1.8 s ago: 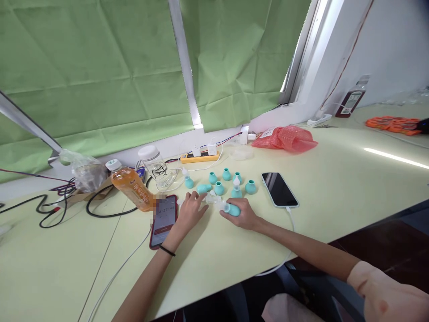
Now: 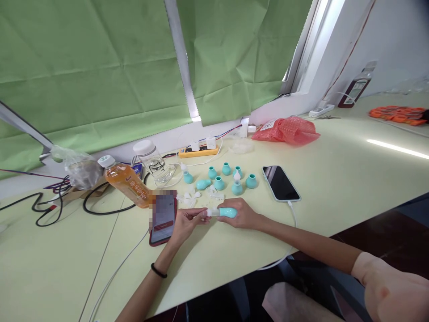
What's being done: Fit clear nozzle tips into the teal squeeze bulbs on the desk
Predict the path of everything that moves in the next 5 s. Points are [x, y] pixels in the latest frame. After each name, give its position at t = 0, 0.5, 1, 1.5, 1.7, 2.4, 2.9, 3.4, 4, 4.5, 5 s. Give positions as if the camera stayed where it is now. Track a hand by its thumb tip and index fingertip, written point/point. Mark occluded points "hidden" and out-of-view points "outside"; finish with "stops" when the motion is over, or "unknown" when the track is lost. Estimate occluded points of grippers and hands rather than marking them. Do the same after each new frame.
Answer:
teal squeeze bulb: [229, 213] [204, 199] [180, 185] stops
white pointed nozzle cap: [210, 213] [189, 191] [175, 178] stops
left hand: [207, 214]/[209, 209] [186, 191]/[184, 187] [175, 173]/[173, 175] [199, 202]/[197, 196] [202, 204]/[202, 198] [216, 212]/[221, 211] [210, 209]/[214, 207] [209, 207]/[214, 206] [212, 207]/[213, 205] [213, 208]/[215, 202] [212, 206]/[218, 199]
right hand: [219, 219]/[218, 212] [225, 205]/[224, 193] [225, 204]/[226, 203] [231, 198]/[227, 194] [226, 204]/[224, 192] [217, 206]/[214, 194] [218, 209]/[212, 202] [220, 206]/[212, 200] [218, 206]/[214, 202] [218, 206]/[213, 203] [219, 203]/[214, 203]

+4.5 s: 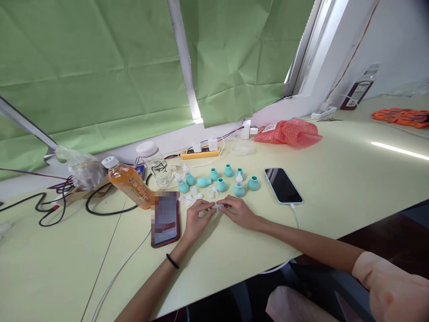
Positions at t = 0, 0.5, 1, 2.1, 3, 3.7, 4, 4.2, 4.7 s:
teal squeeze bulb: [221, 185] [221, 185] [221, 185] [221, 185] [221, 185] [221, 185] [219, 188] [218, 189] [222, 209]
clear nozzle tip: [217, 207] [217, 206] [218, 207] [220, 204] [217, 209] [205, 208] [203, 200] [202, 204] [203, 212]
left hand: [216, 210]/[217, 204] [214, 208]/[220, 201] [214, 207]/[220, 202] [216, 210]/[221, 198] [215, 210]/[216, 206] [205, 202]/[206, 205] [199, 198]/[205, 193] [199, 204]/[203, 199] [204, 219]/[205, 209]
right hand: [220, 207]/[216, 205] [221, 204]/[216, 205] [222, 204]/[215, 205] [223, 200]/[216, 202] [221, 211]/[215, 206] [220, 195]/[213, 181] [222, 186]/[215, 181] [219, 191]/[217, 189] [217, 214]/[215, 207]

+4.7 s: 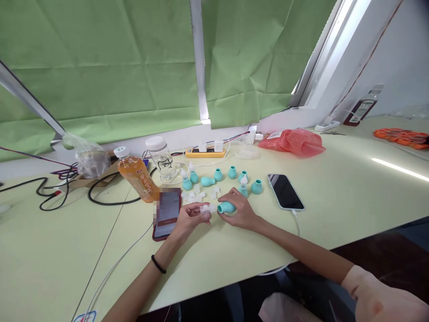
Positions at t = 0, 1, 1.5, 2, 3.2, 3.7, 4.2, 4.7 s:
teal squeeze bulb: [227, 207] [226, 217] [230, 218] [232, 219] [246, 199] [241, 208] [241, 210] [241, 212]
clear nozzle tip: [208, 208] [216, 217] [220, 221] [221, 222] [237, 196] [231, 207] [229, 208] [230, 210]
white pointed nozzle cap: hidden hidden hidden hidden [217, 188] [222, 202] [223, 204] [224, 206]
left hand: [209, 216]/[210, 206] [217, 223]/[219, 215] [218, 228]/[225, 217] [217, 227]/[222, 210] [219, 190]/[219, 186] [220, 205]/[222, 200] [220, 206]/[222, 203] [223, 210]/[226, 207]
right hand: [221, 212]/[219, 205] [226, 218]/[225, 219] [226, 229]/[227, 225] [227, 232]/[222, 225] [235, 202]/[234, 204] [228, 213]/[228, 211] [229, 212]/[227, 212] [230, 214]/[226, 208]

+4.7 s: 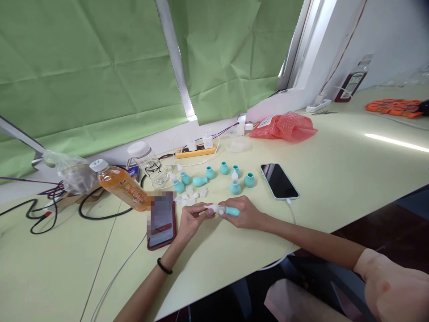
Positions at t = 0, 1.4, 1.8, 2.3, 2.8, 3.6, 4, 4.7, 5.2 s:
teal squeeze bulb: [233, 211] [196, 171] stops
white pointed nozzle cap: [214, 208] [192, 161] stops
left hand: [214, 212]/[217, 208] [192, 158]/[192, 160] [196, 166]/[196, 160] [204, 194]/[208, 190] [218, 213]/[219, 205] [217, 213]/[220, 206] [219, 215]/[221, 207] [218, 213]/[220, 206] [216, 211]/[219, 208]
right hand: [222, 214]/[218, 208] [225, 214]/[223, 200] [227, 203]/[224, 203] [233, 206]/[234, 209] [223, 208]/[221, 208] [221, 213]/[220, 211] [221, 214]/[221, 211] [222, 211]/[220, 208] [223, 213]/[222, 213]

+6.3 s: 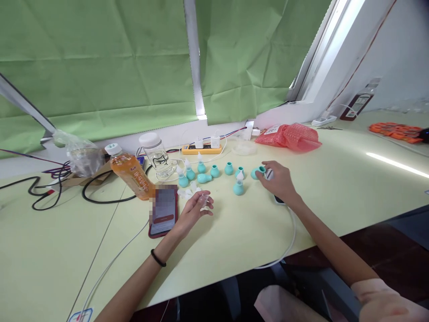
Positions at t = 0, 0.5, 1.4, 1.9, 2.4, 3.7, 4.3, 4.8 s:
teal squeeze bulb: [257, 173] [225, 208] [227, 212] [237, 197] [237, 198] [229, 209] [228, 213] [228, 213]
clear nozzle tip: [204, 200] [208, 203] [212, 212] [227, 192] [226, 193] [217, 208] [216, 210] [216, 213]
left hand: [206, 197]/[211, 194] [204, 200]/[208, 199] [216, 218]/[213, 211] [195, 189]/[198, 181] [197, 200]/[199, 195] [206, 207]/[207, 202] [208, 211]/[211, 205] [208, 215]/[213, 212]
right hand: [258, 173]/[263, 171] [218, 212]/[217, 202] [220, 219]/[217, 208] [226, 201]/[225, 197] [226, 200]/[227, 203] [220, 213]/[217, 208] [220, 216]/[216, 210] [218, 220]/[216, 215]

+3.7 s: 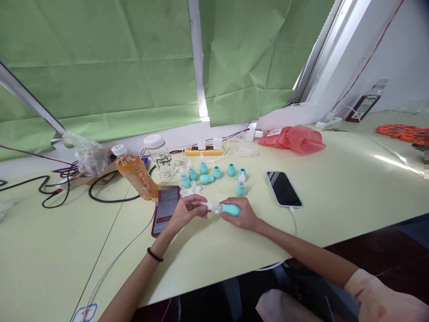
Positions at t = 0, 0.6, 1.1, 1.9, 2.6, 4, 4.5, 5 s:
teal squeeze bulb: [231, 210] [230, 213] [229, 214] [222, 181] stops
white pointed nozzle cap: [210, 207] [211, 209] [211, 213] [223, 172] stops
left hand: [208, 207]/[209, 202] [210, 211]/[213, 206] [210, 215]/[215, 212] [226, 168]/[221, 175] [193, 214]/[199, 207] [214, 215]/[213, 206] [215, 217]/[215, 208] [216, 218]/[219, 212]
right hand: [222, 214]/[219, 209] [221, 217]/[218, 211] [220, 221]/[218, 216] [214, 226]/[214, 221] [211, 211]/[208, 201] [220, 209]/[218, 208] [220, 213]/[219, 211] [219, 210]/[219, 214]

